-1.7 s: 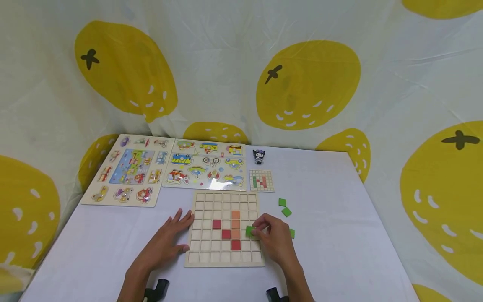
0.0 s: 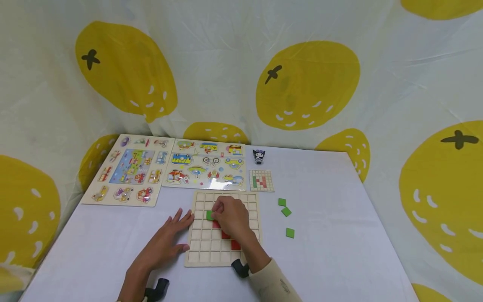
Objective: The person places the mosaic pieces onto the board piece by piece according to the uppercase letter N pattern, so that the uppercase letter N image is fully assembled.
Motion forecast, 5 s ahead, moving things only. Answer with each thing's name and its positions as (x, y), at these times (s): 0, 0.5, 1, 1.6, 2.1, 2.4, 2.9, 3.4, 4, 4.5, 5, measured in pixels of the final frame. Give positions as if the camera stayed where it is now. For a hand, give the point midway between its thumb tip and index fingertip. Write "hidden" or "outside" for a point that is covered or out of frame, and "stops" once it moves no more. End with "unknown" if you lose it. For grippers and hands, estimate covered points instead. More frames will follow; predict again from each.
green square mosaic tile: (282, 202) (282, 202) (282, 202) (282, 202) (282, 202) (282, 202) (282, 202) (282, 202) (280, 202) (270, 206) (250, 214)
right hand: (216, 214) (214, 212) (214, 212) (226, 206) (243, 203) (254, 204) (273, 201) (286, 202) (284, 204) (276, 206) (257, 212)

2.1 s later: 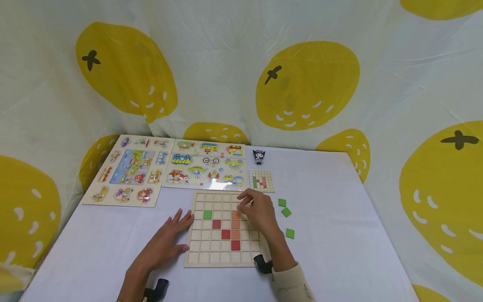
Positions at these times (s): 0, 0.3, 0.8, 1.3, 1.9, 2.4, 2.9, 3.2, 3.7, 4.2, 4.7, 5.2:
green square mosaic tile: (282, 202) (282, 202) (282, 202) (282, 202) (280, 203) (270, 206) (250, 214) (239, 218) (221, 221) (209, 223) stops
right hand: (242, 204) (254, 204) (273, 201) (286, 202) (284, 205) (275, 207) (257, 212) (245, 218) (227, 221) (217, 222) (213, 224) (218, 218)

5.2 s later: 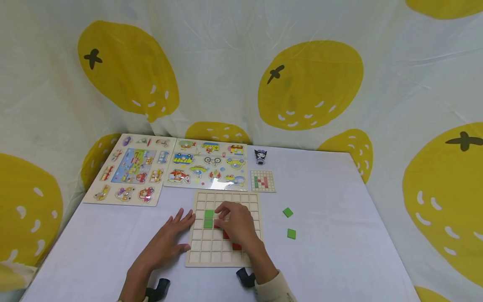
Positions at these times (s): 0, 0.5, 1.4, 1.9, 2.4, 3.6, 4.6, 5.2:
green square mosaic tile: (288, 212) (288, 212) (287, 211) (286, 212) (271, 216) (222, 234) (207, 233) (207, 233)
right hand: (219, 218) (252, 209) (292, 211) (291, 214) (277, 217) (228, 233) (213, 232) (233, 226)

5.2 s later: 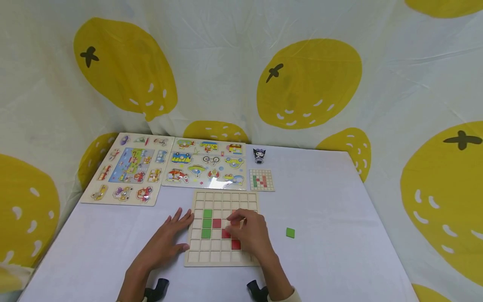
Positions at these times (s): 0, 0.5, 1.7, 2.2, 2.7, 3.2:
green square mosaic tile: (291, 232) hidden (289, 236) (272, 237) (241, 241) (214, 244)
right hand: (232, 225) (271, 227) (293, 239) (279, 236) (248, 239) (222, 243)

